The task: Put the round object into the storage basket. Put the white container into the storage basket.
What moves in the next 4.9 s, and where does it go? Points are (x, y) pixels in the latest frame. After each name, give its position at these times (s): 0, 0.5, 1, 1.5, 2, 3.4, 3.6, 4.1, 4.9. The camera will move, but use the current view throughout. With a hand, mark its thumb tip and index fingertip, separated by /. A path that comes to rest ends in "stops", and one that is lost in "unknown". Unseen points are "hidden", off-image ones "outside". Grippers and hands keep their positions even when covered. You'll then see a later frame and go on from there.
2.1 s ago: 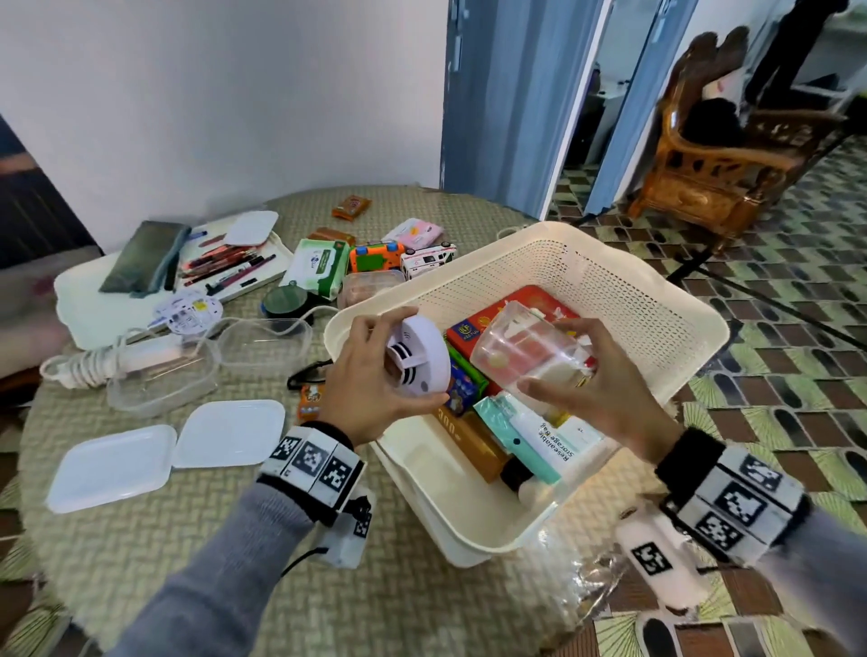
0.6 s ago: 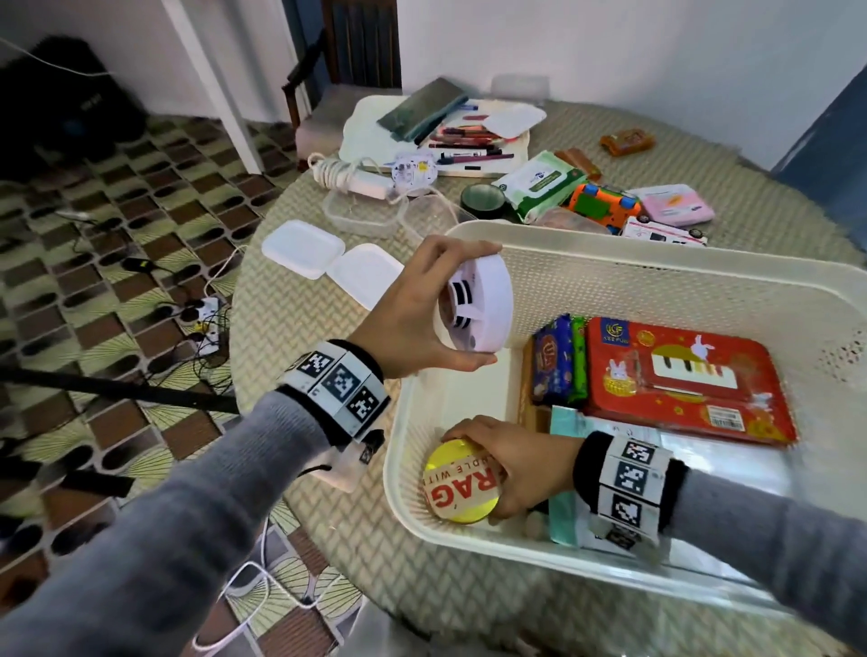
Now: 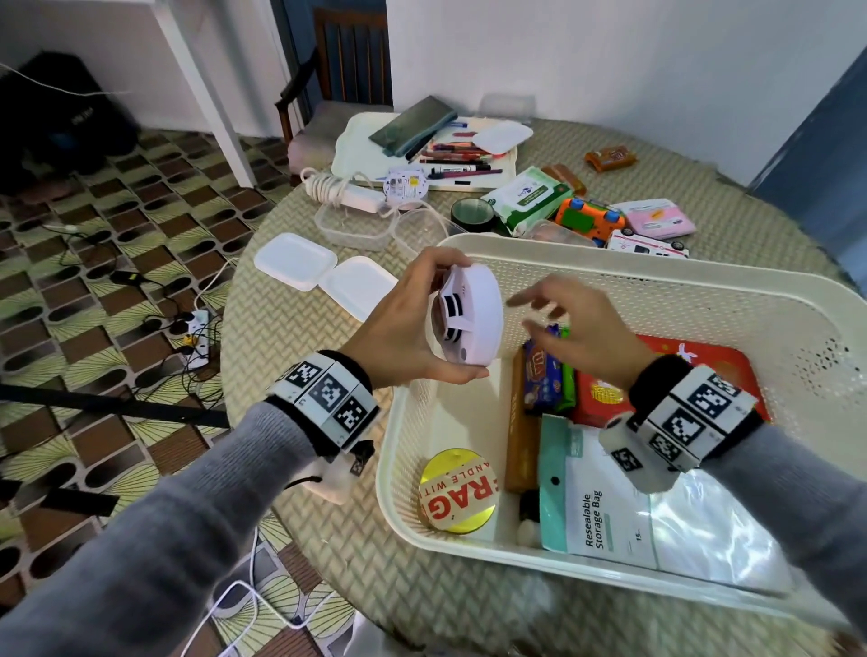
round white smoke detector: (469, 314) (479, 416) (461, 492) (456, 488) (456, 488) hidden hidden hidden hidden
left hand: (482, 373)/(468, 267) (474, 477)/(502, 370) (432, 507)/(494, 436) (498, 461)/(520, 409) (358, 335)/(364, 308) (102, 350)/(111, 339) (117, 305)/(126, 297) (197, 248)/(208, 242) (298, 215)/(311, 209)
right hand: (525, 324)/(512, 300) (543, 262)/(541, 243) (543, 266)/(542, 247) (542, 266)/(541, 247) (451, 210)/(442, 192) (163, 344)/(163, 338) (171, 302)/(169, 295) (250, 266)/(249, 261) (340, 241)/(356, 242)

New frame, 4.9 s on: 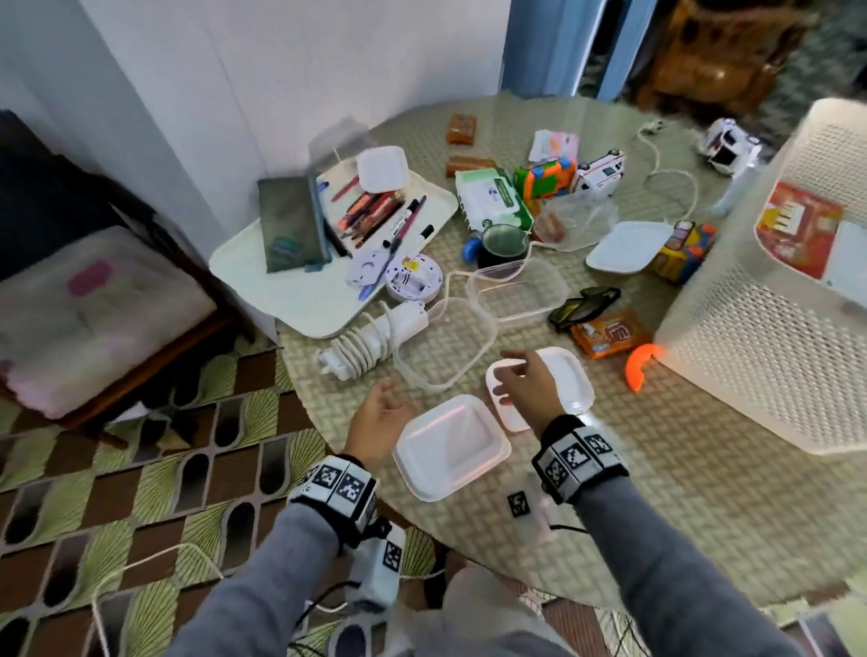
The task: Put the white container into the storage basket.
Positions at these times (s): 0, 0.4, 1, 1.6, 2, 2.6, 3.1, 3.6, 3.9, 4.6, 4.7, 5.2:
clear rectangular plastic container: (444, 344) (444, 344) (492, 357) (588, 470) (626, 490) (641, 506) stops
white rectangular lid: (451, 446) (451, 446) (451, 446) (451, 446) (451, 446) (451, 446) (445, 448) (448, 432) (510, 412) (665, 460) (669, 466) (635, 489)
left hand: (413, 402)/(404, 383) (423, 377)/(401, 367) (448, 370)/(440, 348) (529, 434)/(539, 421) (569, 471)/(575, 440) (482, 449)/(486, 424) (417, 476)/(393, 445) (407, 449)/(393, 410) (467, 422)/(451, 373) (603, 406)/(598, 409) (608, 407)/(602, 419) (577, 475)/(587, 418)
right hand: (498, 372)/(501, 357) (488, 336)/(498, 313) (551, 351)/(547, 357) (655, 499)/(653, 493) (687, 534)/(698, 525) (559, 445)/(555, 419) (487, 461)/(498, 433) (491, 450)/(507, 427) (560, 427)/(576, 411) (754, 485)/(734, 503) (766, 496)/(739, 510) (684, 540)/(701, 500)

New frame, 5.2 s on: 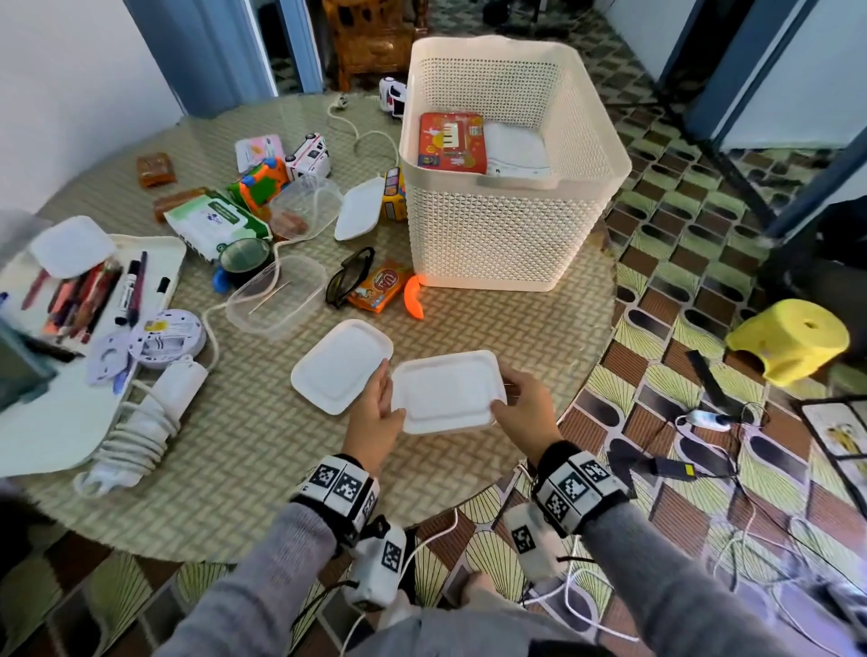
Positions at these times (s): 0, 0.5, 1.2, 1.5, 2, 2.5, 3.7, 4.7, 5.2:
clear rectangular plastic container: (276, 295) (276, 295) (276, 295) (276, 295) (276, 295) (274, 295) (440, 374) (455, 364) (454, 367)
left hand: (400, 412)/(385, 362) (413, 424)/(390, 367) (416, 421)/(397, 367) (416, 403)/(388, 357) (269, 334)/(250, 321) (246, 327)/(234, 324) (382, 363)/(387, 351) (384, 360)/(377, 343) (313, 372)/(293, 362)
right hand: (493, 404)/(492, 368) (472, 426)/(489, 353) (470, 429)/(483, 350) (463, 411)/(475, 347) (350, 307)/(343, 295) (311, 290)/(328, 270) (494, 346)/(491, 354) (504, 341)/(509, 323) (330, 335)/(333, 310)

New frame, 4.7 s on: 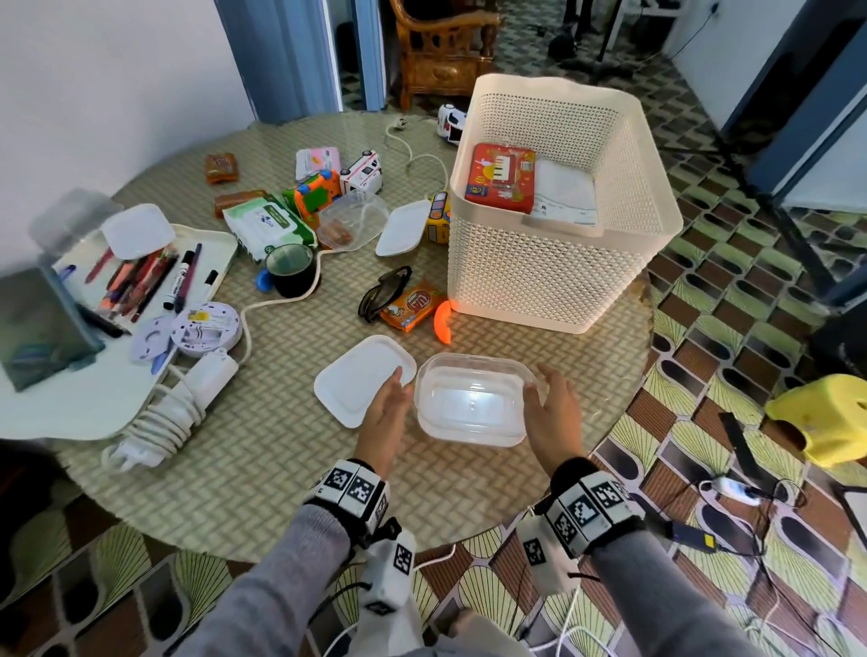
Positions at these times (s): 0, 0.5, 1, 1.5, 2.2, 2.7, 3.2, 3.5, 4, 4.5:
clear rectangular plastic container: (475, 397) (474, 400) (474, 400) (474, 400) (474, 400) (474, 400) (474, 400) (474, 400) (476, 402) (527, 372)
white rectangular lid: (363, 379) (363, 379) (358, 380) (335, 361) (443, 346) (477, 395) (472, 398) (470, 401) (475, 397) (524, 367)
left hand: (406, 383)/(402, 364) (336, 383)/(318, 370) (330, 402)/(320, 382) (295, 379)/(291, 348) (396, 336)/(387, 322) (444, 383)/(425, 355) (443, 357)/(428, 362) (436, 357)/(427, 365) (440, 351)/(429, 353) (510, 374)/(482, 341)
right hand: (528, 382)/(536, 363) (358, 350)/(364, 325) (365, 373)/(393, 341) (367, 349)/(381, 335) (496, 322)/(496, 316) (534, 386)/(531, 373) (522, 362)/(521, 370) (517, 364)/(518, 373) (518, 364)/(517, 369) (568, 386)/(568, 385)

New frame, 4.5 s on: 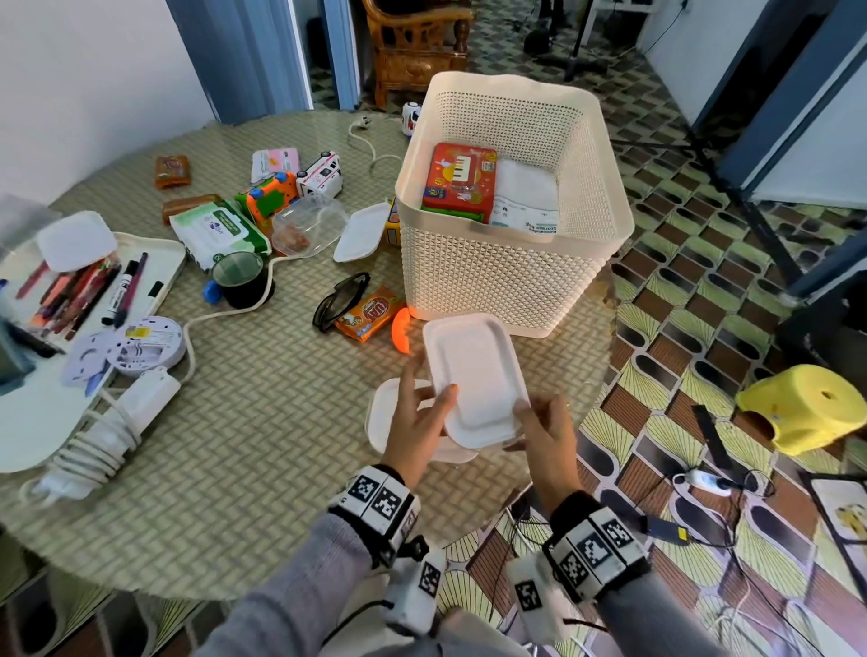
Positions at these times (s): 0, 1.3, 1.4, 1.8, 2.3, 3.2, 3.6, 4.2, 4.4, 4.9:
clear rectangular plastic container: (413, 431) (462, 424) (477, 413) (584, 324) (657, 184) (545, 125) (486, 136) (472, 176) (473, 190) (474, 243)
white rectangular lid: (406, 420) (464, 418) (480, 407) (585, 319) (652, 179) (539, 121) (480, 133) (466, 174) (467, 189) (470, 242)
clear rectangular plastic container: (475, 386) (588, 464) (602, 463) (697, 373) (778, 198) (654, 92) (566, 64) (491, 89) (486, 117) (490, 141)
white rectangular lid: (475, 379) (590, 458) (604, 457) (696, 369) (758, 198) (632, 96) (550, 68) (481, 91) (476, 119) (483, 143)
left hand: (458, 388)/(431, 353) (484, 403)/(466, 360) (495, 388)/(474, 344) (594, 294)/(559, 251) (670, 144)/(621, 121) (538, 78)/(500, 81) (469, 102)/(439, 112) (452, 147)/(426, 155) (451, 163)/(421, 168) (453, 232)/(423, 233)
right hand: (521, 397)/(522, 396) (636, 455)/(631, 453) (649, 456)/(648, 454) (749, 375)/(749, 371) (820, 179)/(809, 180) (664, 61)/(652, 63) (567, 31)/(557, 33) (479, 57)/(470, 60) (467, 88)/(461, 91) (470, 116)/(462, 116)

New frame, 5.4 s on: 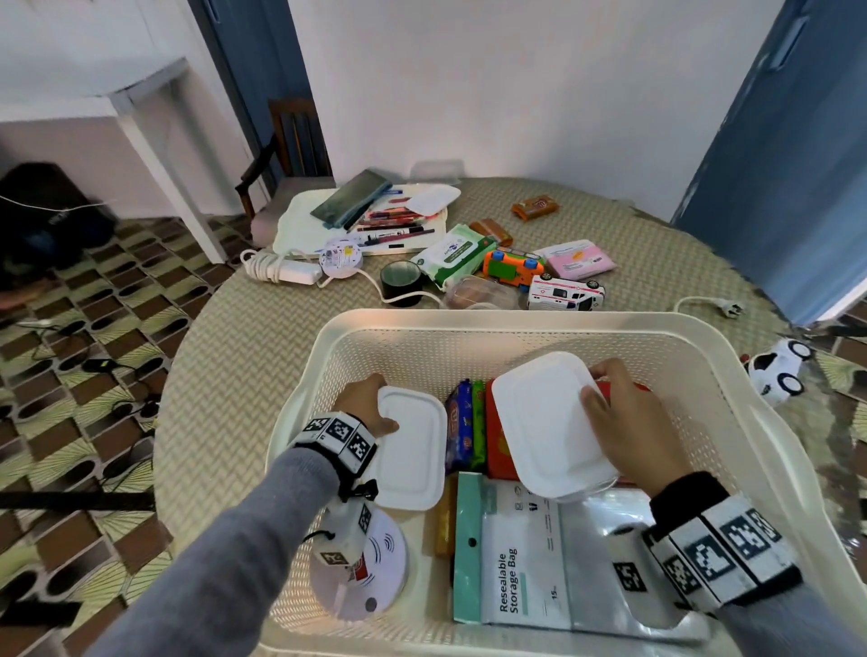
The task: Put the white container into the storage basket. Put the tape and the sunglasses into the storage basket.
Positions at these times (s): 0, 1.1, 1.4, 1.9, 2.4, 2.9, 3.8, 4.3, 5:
clear rectangular plastic container: (405, 451) (363, 472) hidden hidden hidden hidden hidden hidden hidden
white rectangular lid: (405, 447) (363, 466) hidden hidden hidden hidden hidden hidden hidden
clear rectangular plastic container: (554, 431) (438, 441) (393, 446) (387, 452) (384, 448) (388, 451) (389, 451) (382, 455) (382, 455)
white rectangular lid: (554, 424) (438, 432) (394, 439) (388, 445) (385, 440) (389, 444) (391, 444) (383, 447) (383, 447)
left hand: (396, 424)/(383, 388) (314, 428)/(314, 352) (303, 438)/(305, 363) (301, 437)/(299, 371) (298, 436)/(293, 368) (299, 434)/(299, 370) (300, 432)/(302, 368) (255, 435)/(269, 412) outside
right hand: (586, 388)/(590, 380) (469, 408)/(478, 392) (423, 424)/(438, 400) (388, 509)/(379, 454) (386, 502)/(374, 445) (400, 512)/(378, 451) (408, 503)/(384, 441) (369, 416)/(350, 385) outside

